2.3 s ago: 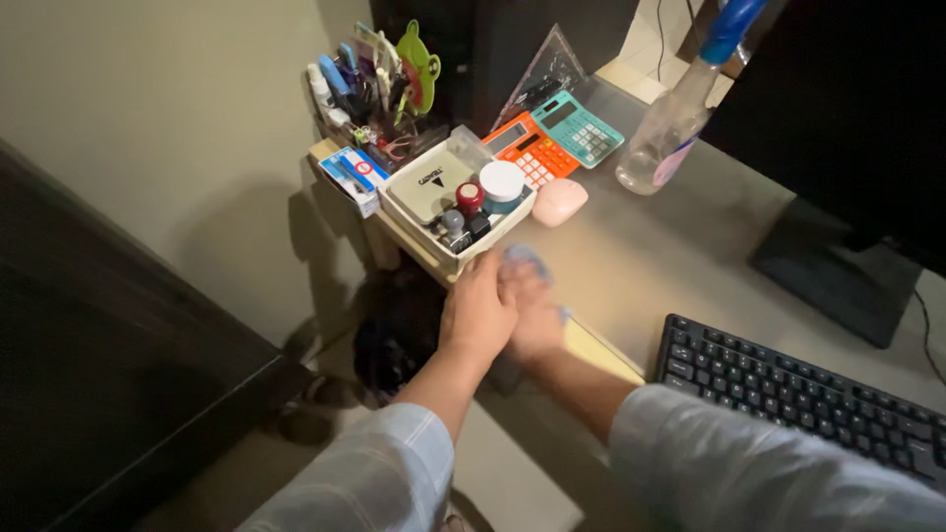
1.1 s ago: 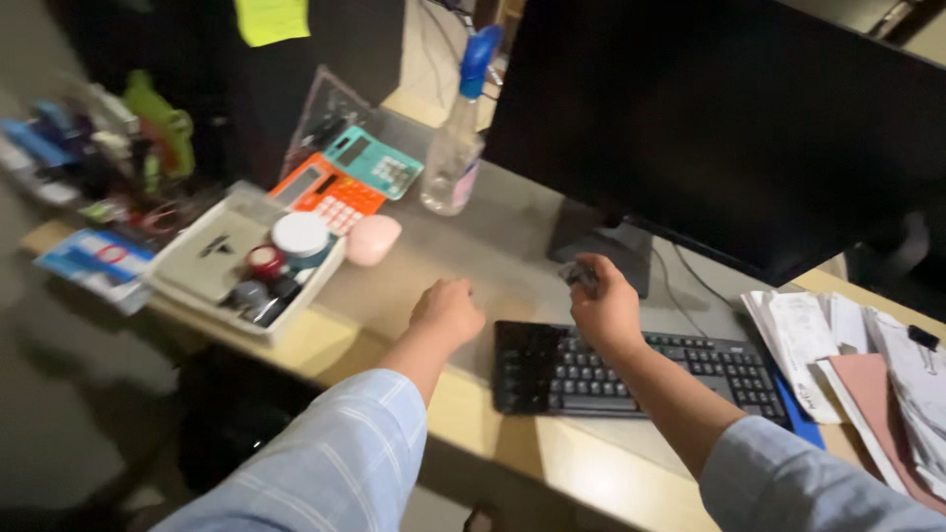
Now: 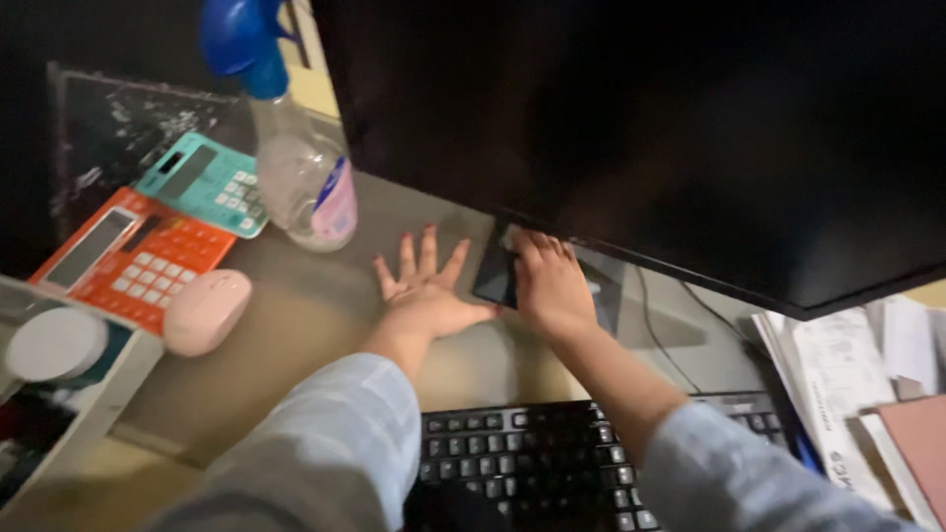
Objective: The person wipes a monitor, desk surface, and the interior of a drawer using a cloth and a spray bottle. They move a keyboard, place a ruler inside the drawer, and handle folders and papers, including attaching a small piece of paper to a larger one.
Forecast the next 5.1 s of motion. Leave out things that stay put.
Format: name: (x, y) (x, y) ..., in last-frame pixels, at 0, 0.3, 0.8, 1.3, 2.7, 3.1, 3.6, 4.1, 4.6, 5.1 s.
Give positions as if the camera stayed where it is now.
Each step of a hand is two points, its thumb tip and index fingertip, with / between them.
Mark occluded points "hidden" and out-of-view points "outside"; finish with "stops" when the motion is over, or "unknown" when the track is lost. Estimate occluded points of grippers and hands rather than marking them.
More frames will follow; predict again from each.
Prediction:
grey-blue cleaning cloth: (517, 244) (566, 297) (561, 259) (525, 268) hidden hidden outside outside outside (816, 276)
left hand: (500, 316)/(463, 239) (522, 284)/(467, 235) (515, 280)/(466, 226) (509, 284)/(474, 229) outside outside outside outside outside outside
right hand: (521, 264)/(521, 235) (580, 282)/(579, 279) (570, 249)/(572, 231) (530, 325)/(524, 274) outside outside outside outside outside (896, 264)/(854, 261)

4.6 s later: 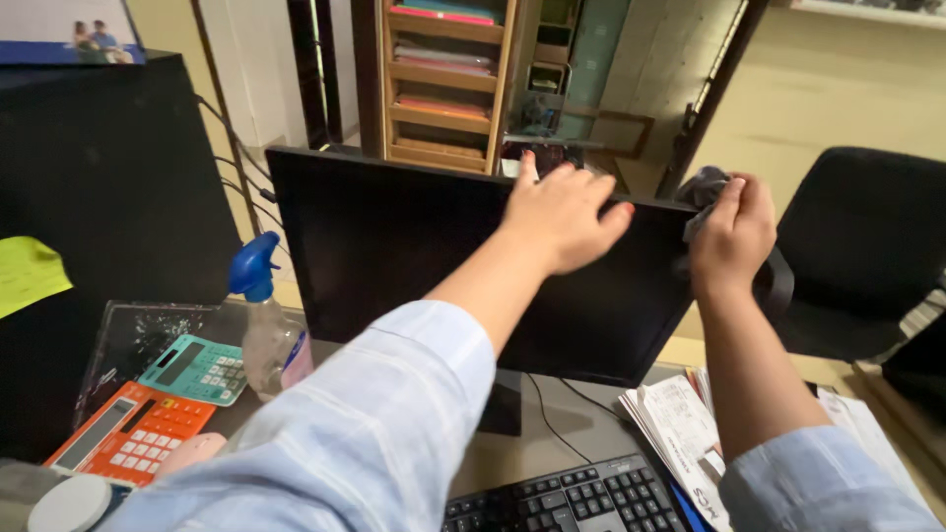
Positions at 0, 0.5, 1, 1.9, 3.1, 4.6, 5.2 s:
grey-blue cleaning cloth: (702, 195) (658, 343) (611, 415) (577, 209) (301, 187) hidden hidden
clear spray bottle with blue nozzle: (270, 334) (270, 334) (270, 334) (270, 334) (250, 313) (279, 293) (279, 293)
left hand: (625, 208)/(603, 185) (627, 228)/(621, 178) (624, 233)/(624, 180) (292, 225)/(224, 166) (261, 253)/(243, 256) (384, 147)/(338, 123) (455, 157)/(434, 135)
right hand: (736, 177)/(728, 175) (695, 327)/(678, 329) (667, 387)/(653, 382) (482, 167)/(497, 154) (288, 247)/(238, 221) (563, 184)/(575, 190) (468, 174)/(466, 188)

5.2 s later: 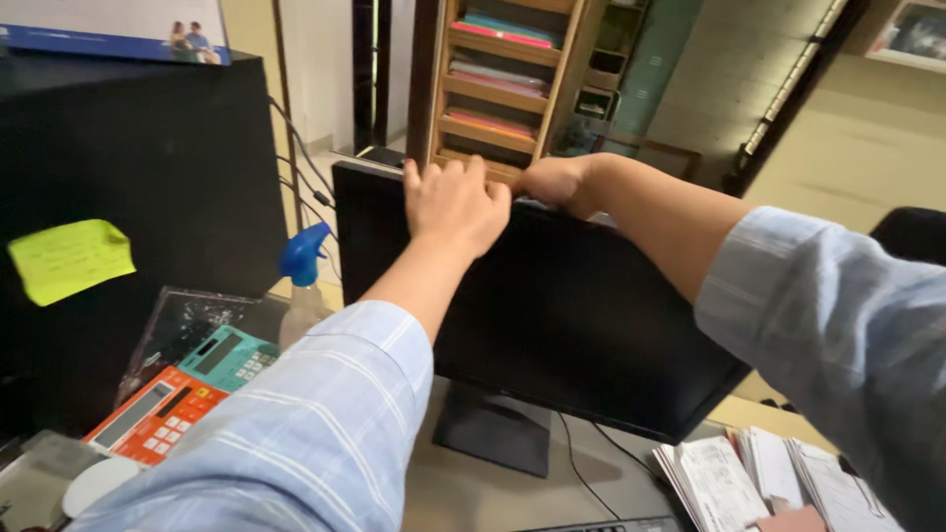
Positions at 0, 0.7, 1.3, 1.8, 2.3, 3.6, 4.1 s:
grey-blue cleaning cloth: hidden (709, 239) (760, 284) (800, 320) (691, 224) (585, 454) (512, 404)
left hand: (493, 182)/(473, 157) (488, 183)/(460, 209) (489, 182)/(466, 183) (483, 177)/(459, 197) (623, 203)/(585, 207) (450, 221)/(421, 168) (317, 325)/(301, 274)
right hand: (503, 199)/(499, 212) (656, 213)/(656, 230) (543, 220)/(539, 236) (738, 268)/(730, 283) (769, 232)/(726, 241) (617, 434)/(607, 425) (535, 381)/(527, 379)

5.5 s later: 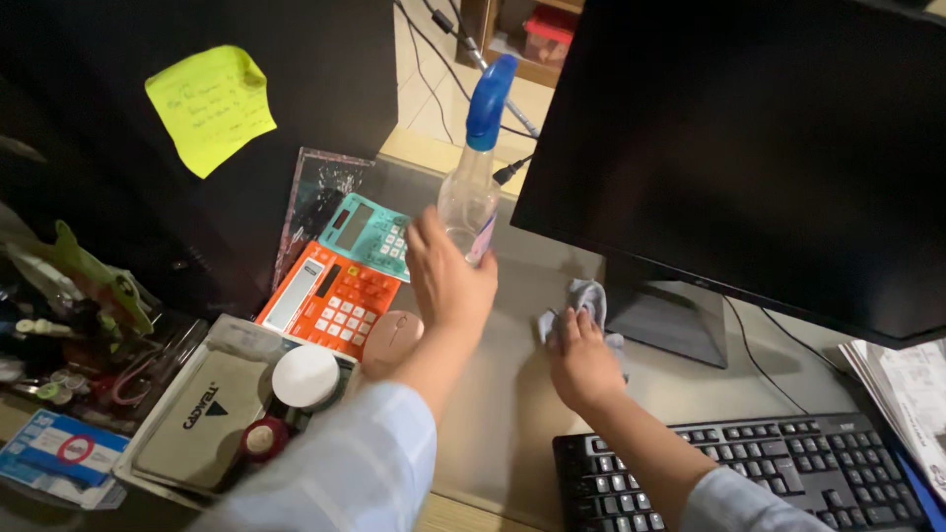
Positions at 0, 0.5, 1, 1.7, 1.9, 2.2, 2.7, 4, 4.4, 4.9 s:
grey-blue cleaning cloth: (582, 310) (532, 280) (477, 222) (424, 316) (488, 265) (459, 285) (532, 269) (852, 513) (864, 515) (813, 470)
clear spray bottle with blue nozzle: (470, 192) (452, 187) (357, 144) (394, 140) (402, 135) (406, 140) (408, 162) stops
black keyboard: (732, 476) (732, 476) (732, 476) (732, 476) (732, 476) (732, 476) (732, 476) (725, 521) (720, 487) (678, 406)
left hand: (488, 253)/(436, 213) (468, 237)/(424, 187) (392, 182)/(334, 141) (423, 176)/(369, 130) (426, 172)/(372, 128) (427, 180)/(371, 136) (438, 220)/(385, 190) (539, 431)/(532, 447) (528, 400)/(525, 419) (512, 309)/(505, 315)
right hand: (553, 335)/(571, 302) (528, 288)/(558, 265) (471, 240)/(471, 231) (456, 333)/(431, 307) (500, 290)/(491, 267) (468, 324)/(443, 294) (535, 313)/(543, 268) (882, 454)/(911, 473) (877, 443)/(898, 469) (855, 403)/(844, 430)

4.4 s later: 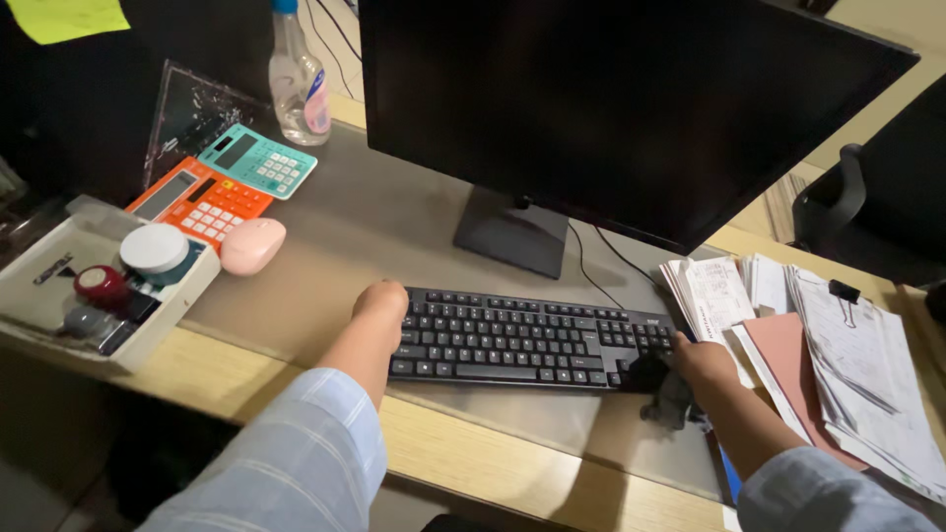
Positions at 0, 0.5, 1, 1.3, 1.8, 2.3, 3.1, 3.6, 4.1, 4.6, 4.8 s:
grey-blue cleaning cloth: (668, 395) (634, 363) (630, 324) (635, 329) (633, 326) (635, 343) (551, 321) (469, 289) (435, 301) (614, 334) (668, 382)
black keyboard: (529, 341) (501, 280) (515, 237) (521, 244) (520, 245) (520, 260) stops
left hand: (385, 278)/(388, 302) (378, 206)/(379, 220) (397, 177)/(400, 191) (409, 185)/(412, 198) (409, 193)/(415, 195) (388, 222)/(372, 218) (386, 239)/(386, 228) (375, 238)/(372, 225) (370, 321)/(356, 280) (392, 358)/(371, 316) (434, 385)/(411, 335)
right hand: (677, 336)/(695, 359) (662, 304)/(661, 332) (663, 264)/(664, 294) (668, 272)/(668, 298) (656, 275)/(654, 304) (674, 306)/(677, 321) (519, 336)/(543, 322) (477, 316)/(483, 288) (418, 340)/(434, 307) (621, 368)/(621, 356) (631, 406)/(645, 381)

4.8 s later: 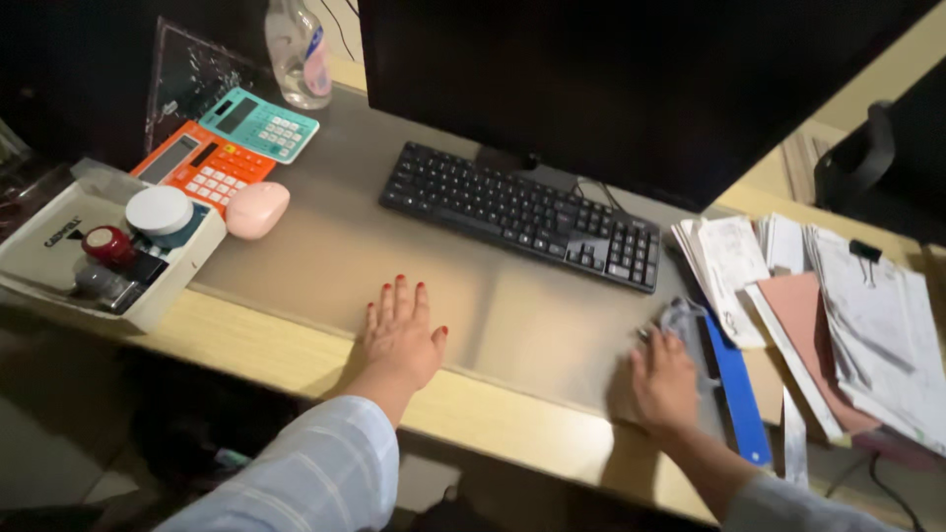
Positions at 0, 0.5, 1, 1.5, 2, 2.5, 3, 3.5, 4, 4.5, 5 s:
grey-blue cleaning cloth: (676, 324) (422, 318) (548, 379) (240, 440) (222, 293) (205, 308) (265, 276) (264, 284) (284, 304) (319, 314) (325, 319)
wooden sliding drawer: hidden hidden hidden hidden hidden hidden hidden (297, 372) (282, 409) (251, 428) (259, 421)
left hand: (442, 329)/(419, 282) (361, 365)/(358, 325) (332, 394)/(292, 348) (167, 372)/(123, 356) (170, 344)/(147, 345) (163, 337)/(193, 341) (251, 350)/(272, 356) (274, 357)/(279, 348) (224, 419)/(244, 410) (207, 462)/(228, 452) (213, 457)/(235, 446)
right hand: (638, 347)/(653, 324) (461, 343)/(440, 316) (500, 406)/(529, 372) (224, 394)/(184, 376) (238, 329)/(211, 298) (234, 346)/(215, 342) (298, 299)/(271, 274) (302, 306)/(272, 283) (317, 331)/(288, 300) (347, 334)/(332, 306) (353, 349)/(340, 317)

